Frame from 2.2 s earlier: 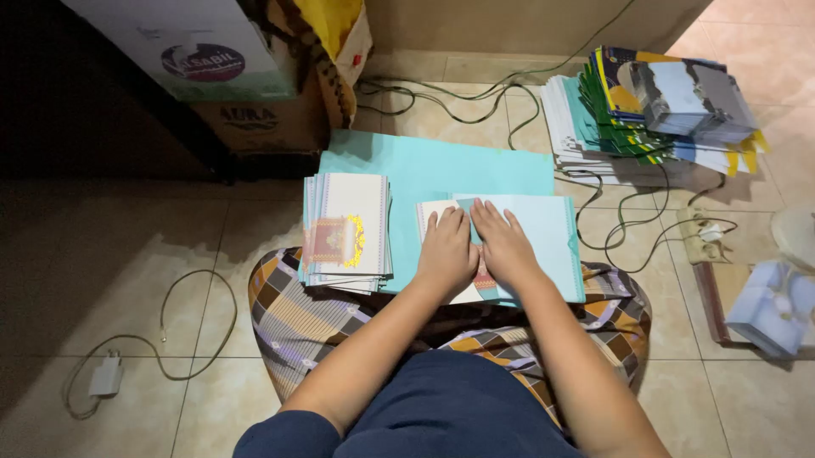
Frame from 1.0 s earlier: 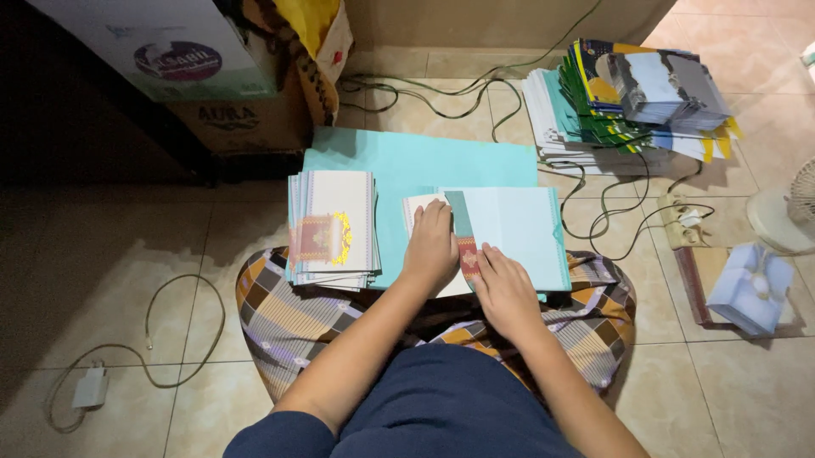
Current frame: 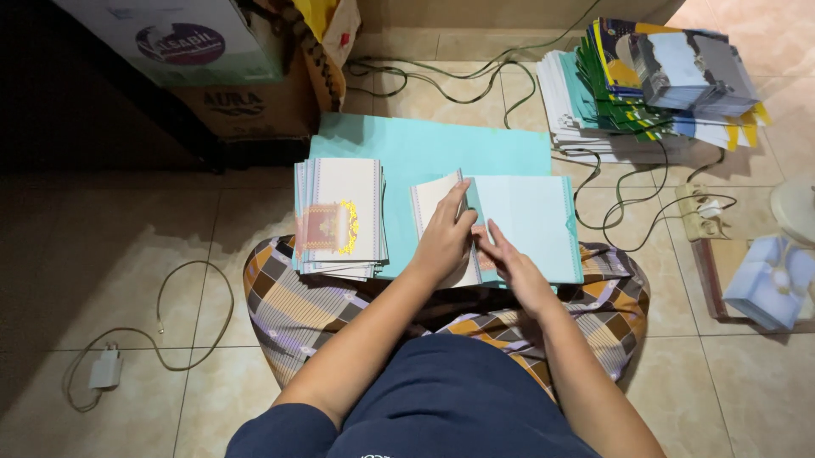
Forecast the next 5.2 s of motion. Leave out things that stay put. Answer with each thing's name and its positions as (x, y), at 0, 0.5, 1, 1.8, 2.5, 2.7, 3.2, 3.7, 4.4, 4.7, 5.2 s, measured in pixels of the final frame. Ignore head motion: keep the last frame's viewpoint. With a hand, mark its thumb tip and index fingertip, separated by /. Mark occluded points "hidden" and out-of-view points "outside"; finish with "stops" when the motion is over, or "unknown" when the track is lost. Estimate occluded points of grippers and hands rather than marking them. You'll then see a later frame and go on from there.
cream and teal invitation card: (456, 232) (452, 234) (449, 232) (449, 233) (447, 235) (451, 235) (448, 234) (449, 235) (449, 233) (449, 233) (373, 187)
left hand: (478, 223)/(472, 220) (471, 225)/(472, 197) (464, 221)/(458, 191) (462, 219)/(453, 189) (470, 215)/(463, 185) (464, 234)/(456, 198) (462, 233)/(455, 198) (464, 219)/(457, 185) (492, 299)/(467, 230) (472, 265)/(468, 240) (350, 236)/(336, 205)
right hand: (502, 240)/(480, 235) (491, 251)/(474, 221) (486, 258)/(476, 229) (482, 243)/(474, 216) (489, 263)/(480, 234) (476, 224)/(470, 197) (484, 254)/(470, 227) (482, 248)/(476, 221) (474, 221)/(467, 194) (503, 263)/(491, 247) (406, 230)/(420, 190)

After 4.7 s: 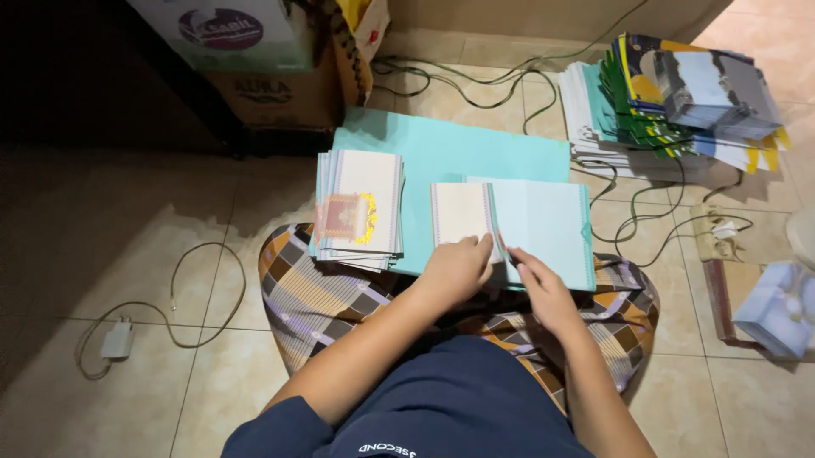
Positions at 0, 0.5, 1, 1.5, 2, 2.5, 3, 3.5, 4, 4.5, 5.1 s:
cream and teal invitation card: (469, 233) (399, 181) (375, 203) (362, 205) hidden hidden hidden hidden hidden hidden hidden
stack of folded invitation cards: (359, 209) (359, 209) (372, 209) (359, 211) (401, 216) (515, 223) stops
left hand: (489, 266)/(487, 241) (376, 226)/(365, 194) (341, 207)/(317, 198) (342, 213)/(320, 206) (380, 233)/(360, 221) (479, 226)/(436, 165) (481, 237)/(466, 190) (473, 244)/(479, 201) (473, 244)/(478, 208) (472, 240)/(469, 211) (489, 233)/(486, 210)
right hand: (521, 266)/(509, 249) (427, 227)/(443, 189) (385, 234)/(404, 198) (373, 231)/(388, 200) (437, 235)/(475, 163) (562, 245)/(566, 241) (549, 257)/(578, 207) (556, 246)/(584, 204) (513, 241)/(530, 191) (556, 252)/(563, 230) (547, 242)/(564, 227)

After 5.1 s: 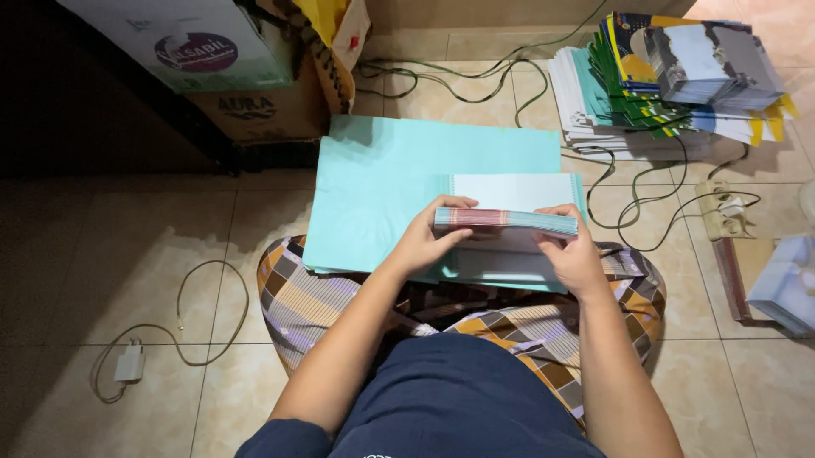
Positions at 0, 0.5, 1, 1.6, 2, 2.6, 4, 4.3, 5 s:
stack of folded invitation cards: (504, 224) (505, 222) (504, 227) (512, 219) (518, 225) (519, 222) (498, 215) (396, 139) (375, 128)
left hand: (471, 232)/(466, 208) (469, 227)/(467, 216) (471, 228)/(470, 215) (461, 232)/(450, 217) (496, 229)/(495, 211) (505, 217)/(494, 208) (449, 223)/(448, 200) (370, 147)/(352, 144) (352, 135)/(329, 121)
right hand: (534, 236)/(550, 219) (468, 225)/(470, 206) (556, 221)/(557, 211) (565, 222)/(573, 202) (539, 222)/(546, 200) (526, 252)/(528, 248) (532, 227)/(538, 218) (433, 155)/(443, 142) (520, 247)/(507, 235)

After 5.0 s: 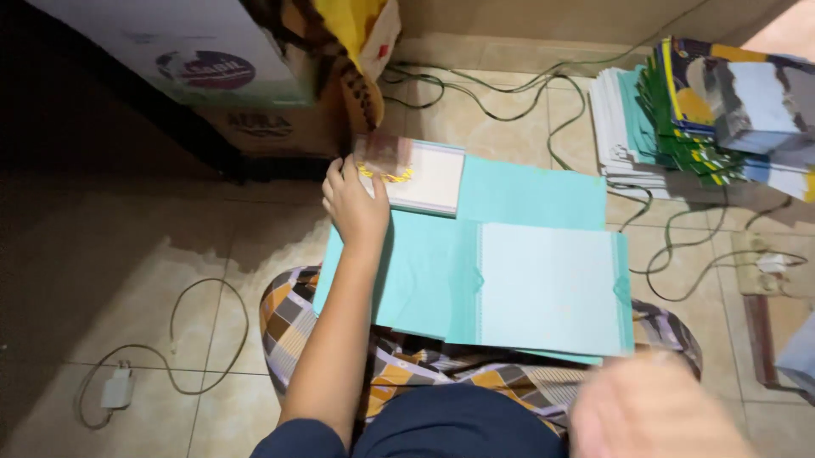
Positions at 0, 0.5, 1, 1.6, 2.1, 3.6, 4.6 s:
stack of folded invitation cards: (409, 176) (402, 208) stops
stack of unfolded pale blue cards: (540, 288) (545, 289) (540, 290) (541, 284) (548, 304) (572, 326) (572, 326)
stack of large turquoise sheets: (465, 246) (465, 246) (471, 259) (467, 260) (463, 268) stops
left hand: (380, 178)/(355, 160) (502, 285)/(501, 271) (350, 264)/(328, 252) (395, 295)/(371, 261) (516, 324)/(505, 279) (542, 306)/(548, 268) (544, 326)/(546, 283)
right hand: (606, 413)/(587, 389) outside (636, 354)/(649, 338) (616, 331)/(637, 314) (609, 349)/(635, 325) (564, 354)/(550, 316) (563, 309)/(559, 272)

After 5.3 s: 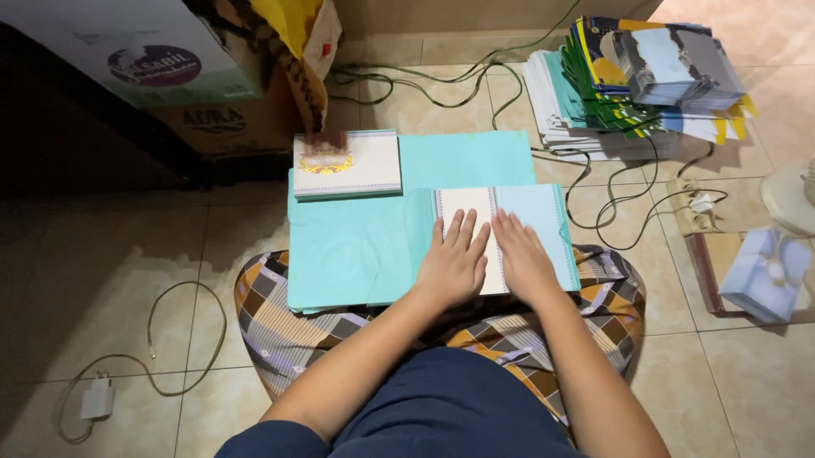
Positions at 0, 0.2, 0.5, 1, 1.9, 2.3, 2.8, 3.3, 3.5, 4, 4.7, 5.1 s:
cream and teal invitation card: (493, 240) (494, 239) (493, 239) (481, 240) (466, 241) (454, 243) stops
left hand: (485, 260)/(487, 227) (481, 266)/(487, 234) (478, 263)/(483, 231) (470, 262)/(477, 223) (466, 238)/(467, 209) (465, 243)/(469, 209) (465, 244)/(464, 209) (463, 244)/(462, 210) (463, 243)/(461, 209) (464, 243)/(460, 209) (457, 244)/(459, 217) (471, 247)/(478, 226)
right hand: (506, 247)/(492, 218) (502, 212)/(490, 184) (508, 277)/(499, 245) (506, 281)/(511, 256) (498, 256)/(505, 237) (482, 254)/(472, 234) (495, 276)/(477, 244) (481, 217)/(462, 191) (484, 246)/(468, 218) (482, 223)/(465, 198) (473, 298)/(484, 260) (504, 275)/(514, 233)

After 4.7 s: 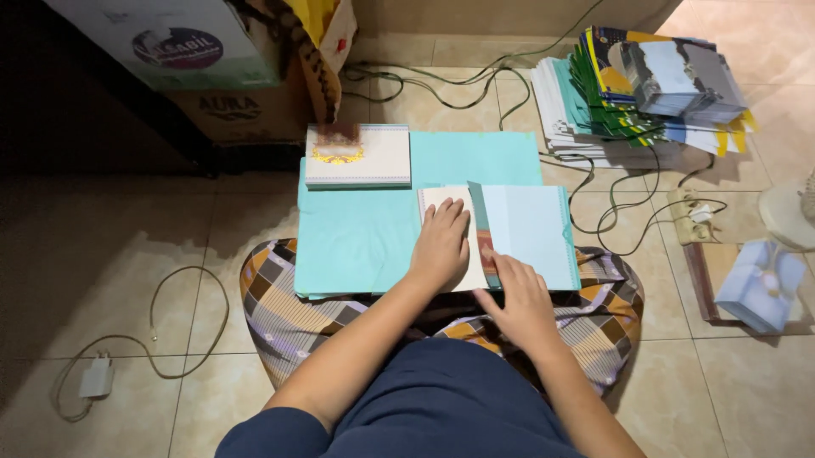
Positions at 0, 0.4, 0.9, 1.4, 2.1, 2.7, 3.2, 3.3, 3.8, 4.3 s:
cream and teal invitation card: (461, 238) (467, 236) (461, 237) (457, 239) (458, 237) (458, 238) (458, 238) (457, 237) (458, 238) (442, 244)
left hand: (465, 237)/(468, 211) (478, 239)/(487, 219) (482, 241)/(485, 228) (477, 240)/(473, 209) (475, 237)/(468, 205) (474, 239)/(465, 204) (475, 239)/(467, 204) (475, 239)/(466, 204) (491, 258)/(499, 229) (470, 295)/(476, 270)
right hand: (479, 290)/(491, 253) (510, 269)/(520, 229) (495, 274)/(490, 249) (494, 270)/(482, 240) (491, 258)/(481, 229) (485, 222)/(475, 195) (487, 236)/(479, 209) (484, 218)/(475, 192) (514, 269)/(500, 245) (513, 254)/(499, 248)

